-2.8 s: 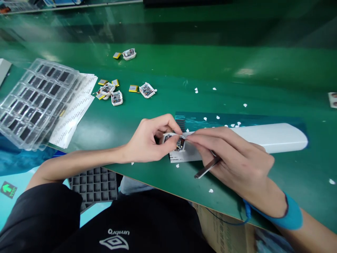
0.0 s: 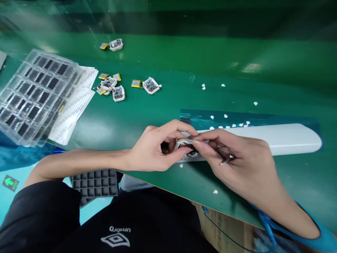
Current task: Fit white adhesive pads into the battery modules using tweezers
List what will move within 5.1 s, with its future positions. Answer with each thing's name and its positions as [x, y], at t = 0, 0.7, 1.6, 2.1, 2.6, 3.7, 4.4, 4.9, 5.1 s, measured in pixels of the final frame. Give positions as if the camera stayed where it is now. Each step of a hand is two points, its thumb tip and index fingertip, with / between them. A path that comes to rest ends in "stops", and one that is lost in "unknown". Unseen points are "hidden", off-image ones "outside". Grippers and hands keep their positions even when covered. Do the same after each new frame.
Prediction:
metal tweezers: [225, 156] [266, 154] [225, 125] [232, 122] [234, 123] [227, 121] [270, 124] [245, 130] [245, 131]
white module with yellow battery: [186, 147] [181, 136] [181, 144] [182, 148] [175, 138] [176, 141] [183, 137] [189, 141] [189, 141]
left hand: [192, 151]/[196, 139] [189, 133]/[182, 134] [174, 146]/[188, 147] [176, 146]/[186, 146] [180, 139]/[186, 139] [180, 142]/[183, 141] [186, 137]/[196, 130] [188, 151]/[204, 132] [187, 149]/[206, 132]
right hand: [193, 140]/[191, 145] [272, 136]/[212, 142] [197, 124]/[191, 143] [204, 118]/[195, 137] [206, 119]/[198, 134] [205, 121]/[196, 135] [245, 119]/[227, 132] [216, 125]/[204, 139] [216, 124]/[202, 137]

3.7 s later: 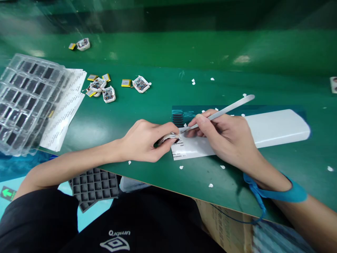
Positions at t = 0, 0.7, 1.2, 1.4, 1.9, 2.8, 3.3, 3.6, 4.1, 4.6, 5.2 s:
metal tweezers: [215, 115] [252, 116] [230, 123] [230, 124] [232, 124] [224, 126] [227, 109] [221, 108] [214, 120] [224, 126] [199, 138]
white module with yellow battery: [168, 138] [173, 135] [176, 137] [177, 138] [176, 138] [171, 138] [172, 125] [172, 129] [170, 131] hidden [153, 108]
left hand: [173, 139]/[176, 138] [177, 134]/[187, 127] [180, 148]/[195, 128] [180, 146]/[197, 128] [182, 148]/[196, 130] [177, 139]/[191, 132] [170, 125]/[180, 123] [168, 127]/[176, 128] [167, 127]/[175, 128] [168, 126]/[183, 131] [171, 111]/[165, 110]
right hand: [194, 117]/[188, 131] [229, 112]/[214, 126] [203, 121]/[194, 135] [203, 119]/[191, 133] [201, 119]/[189, 132] [194, 126]/[183, 139] [203, 110]/[193, 115] [200, 111]/[190, 120] [193, 117]/[180, 120] [205, 118]/[197, 105] [199, 145]/[184, 135]

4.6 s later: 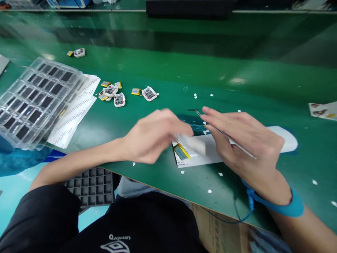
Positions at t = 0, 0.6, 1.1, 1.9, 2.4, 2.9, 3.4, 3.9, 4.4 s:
metal tweezers: [224, 134] [203, 143] [199, 157] [189, 145] [211, 155] [213, 155] [210, 161] [215, 165] [219, 157]
white module with yellow battery: hidden [173, 113] [168, 116] [167, 117] [169, 116] [167, 106] [125, 66] stops
white module with yellow battery: [150, 93] [150, 93] [150, 93] [150, 93] [150, 93] [150, 93] [150, 93] [150, 93] [152, 100]
left hand: [177, 131]/[189, 136] [178, 118]/[172, 117] [181, 120]/[168, 120] [185, 123]/[164, 123] [181, 122]/[173, 114] [179, 113]/[167, 101] [140, 80]/[144, 60] [146, 103]/[154, 92] [156, 104]/[155, 99]
right hand: [207, 128]/[203, 115] [202, 150]/[192, 139] [196, 147]/[181, 133] [193, 150]/[178, 134] [191, 144]/[182, 131] [194, 140]/[186, 127] [194, 145]/[189, 138] [192, 147]/[185, 136] [197, 141]/[183, 135]

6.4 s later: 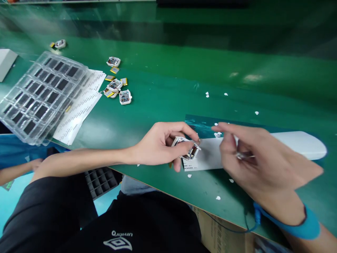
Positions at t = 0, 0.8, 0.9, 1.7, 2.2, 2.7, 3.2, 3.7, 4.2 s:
metal tweezers: [215, 154] [212, 164] [210, 162] [219, 143] [254, 137] [234, 128] [231, 129] [238, 125] [252, 136]
white module with yellow battery: [187, 148] [187, 146] [186, 146] [187, 151] [193, 148] [193, 153] [192, 152] [193, 152] [195, 147]
left hand: [200, 151]/[195, 145] [195, 149]/[189, 141] [193, 148]/[189, 140] [196, 155]/[188, 148] [201, 153]/[198, 150] [184, 157]/[183, 160] [187, 157]/[183, 156] [191, 155]/[191, 153] [195, 160]/[208, 139]

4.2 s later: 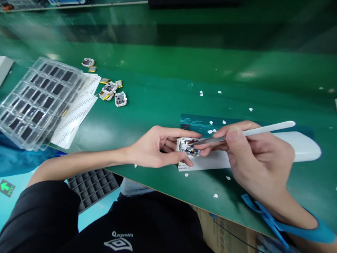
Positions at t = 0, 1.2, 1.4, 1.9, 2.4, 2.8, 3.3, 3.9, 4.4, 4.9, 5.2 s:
metal tweezers: [242, 134] [236, 133] [234, 134] [231, 135] [229, 122] [225, 126] [238, 122] [224, 159] [214, 167] [203, 168] [203, 168]
white module with yellow battery: [188, 146] [186, 145] [185, 147] [184, 149] [175, 118] [182, 132] [182, 138] [153, 93] [176, 112] [171, 120] [170, 121]
left hand: [190, 159]/[203, 138] [185, 154]/[199, 136] [184, 150]/[198, 138] [182, 152]/[198, 142] [178, 118]/[181, 116] [180, 130]/[181, 131] [180, 134]/[185, 136] [156, 92]/[157, 97] [185, 116]/[171, 115] [189, 121]/[165, 123] [188, 121]/[164, 124]
right hand: [225, 128]/[211, 140] [215, 126]/[205, 138] [213, 127]/[201, 143] [211, 130]/[197, 145] [217, 119]/[207, 126] [209, 123]/[199, 129] [216, 120]/[204, 118] [206, 143]/[199, 130] [211, 160]/[194, 146] [202, 159]/[187, 147] [202, 155]/[183, 146]

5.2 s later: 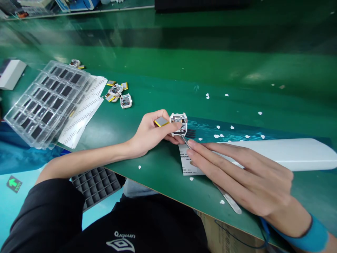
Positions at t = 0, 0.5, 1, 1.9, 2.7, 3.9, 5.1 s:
metal tweezers: [210, 173] [210, 173] [210, 169] [214, 171] [215, 171] [214, 170] [249, 184]
white module with yellow battery: [179, 124] [182, 125] [181, 124] [151, 86] [137, 72] stops
white module with yellow battery: [116, 90] [116, 90] [116, 90] [116, 90] hidden [165, 117] [191, 154]
left hand: [194, 124]/[170, 127] [199, 126]/[174, 127] [199, 126]/[176, 121] [160, 100]/[159, 99] [122, 88]/[125, 88] [168, 116]/[167, 116] [202, 171]/[184, 163]
right hand: [208, 159]/[190, 150] [201, 161]/[178, 156] [199, 153]/[193, 145] [201, 153]/[195, 148] [202, 152]/[194, 145] [199, 152]/[195, 145] [216, 154]/[205, 141]

